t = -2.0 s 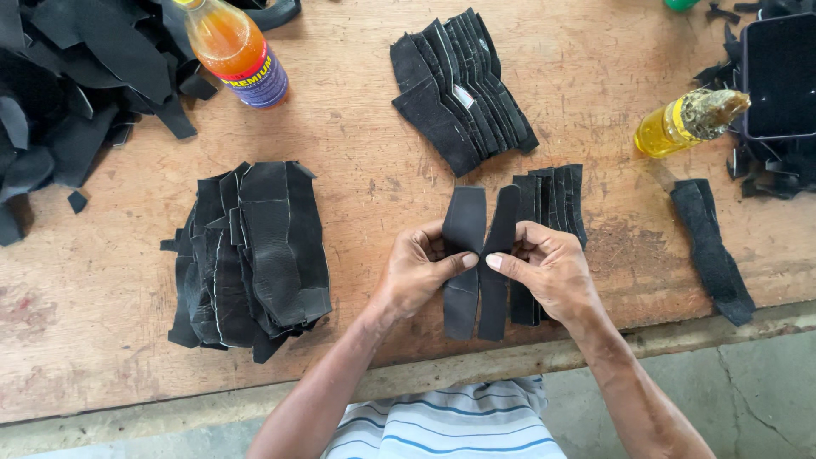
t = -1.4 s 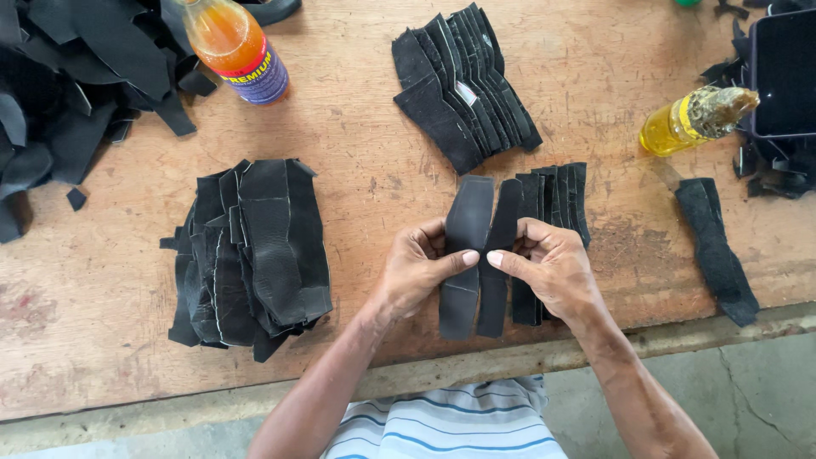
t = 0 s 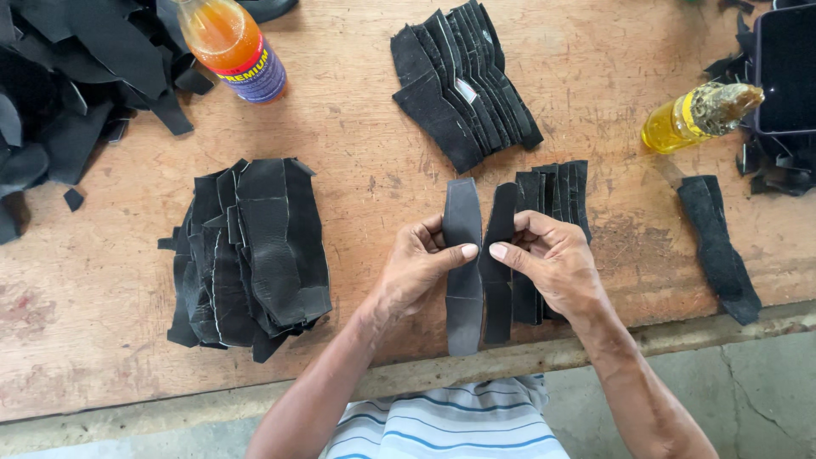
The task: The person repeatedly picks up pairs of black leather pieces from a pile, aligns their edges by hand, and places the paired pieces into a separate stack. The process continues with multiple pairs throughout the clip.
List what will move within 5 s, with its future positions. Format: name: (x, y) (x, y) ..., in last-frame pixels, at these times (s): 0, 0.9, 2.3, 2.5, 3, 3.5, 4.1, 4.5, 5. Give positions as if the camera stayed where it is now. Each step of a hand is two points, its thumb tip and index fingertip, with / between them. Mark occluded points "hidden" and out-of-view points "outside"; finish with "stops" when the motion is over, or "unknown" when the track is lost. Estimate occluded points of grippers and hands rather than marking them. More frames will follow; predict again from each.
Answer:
wide black leather strip: (463, 266) (472, 280) (463, 291) (463, 297) (468, 302) (462, 300) (461, 291) (463, 290) (454, 284)
narrow black leather strip: (498, 264) (506, 273) (497, 289) (497, 293) (500, 295) (497, 298) (496, 289) (496, 286) (488, 285)

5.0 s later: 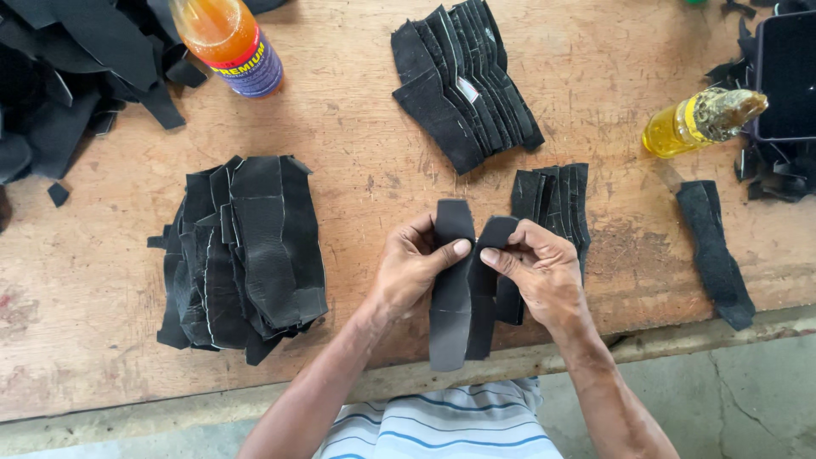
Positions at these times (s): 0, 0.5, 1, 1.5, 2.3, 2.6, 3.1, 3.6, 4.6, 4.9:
wide black leather strip: (451, 286) (462, 291) (453, 289) (457, 295) (453, 305) (447, 291) (450, 297) stops
narrow black leather strip: (485, 287) (494, 285) (489, 287) (490, 288) (488, 304) (481, 294) stops
left hand: (468, 249)/(467, 227) (480, 262)/(482, 227) (475, 256)/(476, 232) (478, 262)/(479, 237) (481, 269)/(482, 237) (475, 251)/(476, 229) (476, 257)/(478, 233) (478, 260)/(479, 237) (470, 238)/(483, 234) (471, 245)/(471, 220)
right hand: (487, 256)/(492, 248) (494, 263)/(494, 250) (494, 248)/(495, 234) (495, 253)/(495, 239) (505, 252)/(501, 241) (498, 237)/(496, 223) (498, 240)/(498, 225) (495, 244)/(494, 229) (490, 244)/(490, 225) (488, 247)/(488, 229)

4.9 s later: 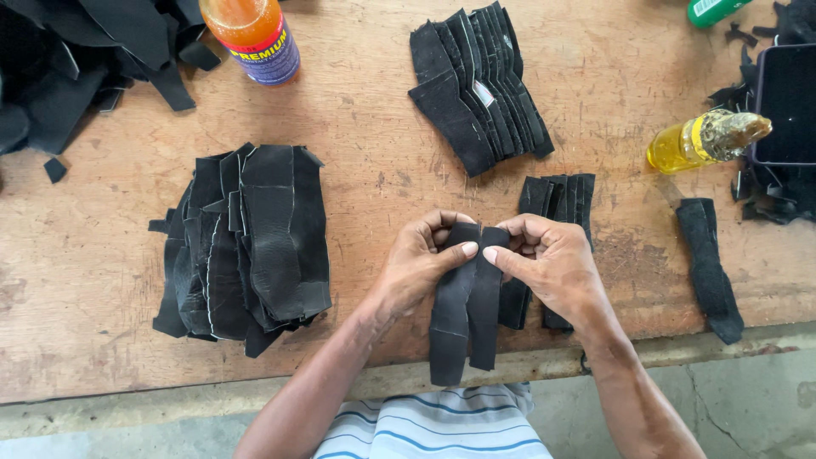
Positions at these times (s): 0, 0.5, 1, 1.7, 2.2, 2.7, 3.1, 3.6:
wide black leather strip: (451, 303) (453, 303) (456, 307) (459, 308) (461, 308) (462, 310) (462, 311) (464, 317)
left hand: (474, 249)/(474, 224) (476, 252)/(473, 224) (477, 257)/(475, 230) (474, 248)/(482, 241) (479, 251)/(481, 244) (479, 249)/(486, 247) (479, 251)/(482, 252) (480, 259)/(481, 263)

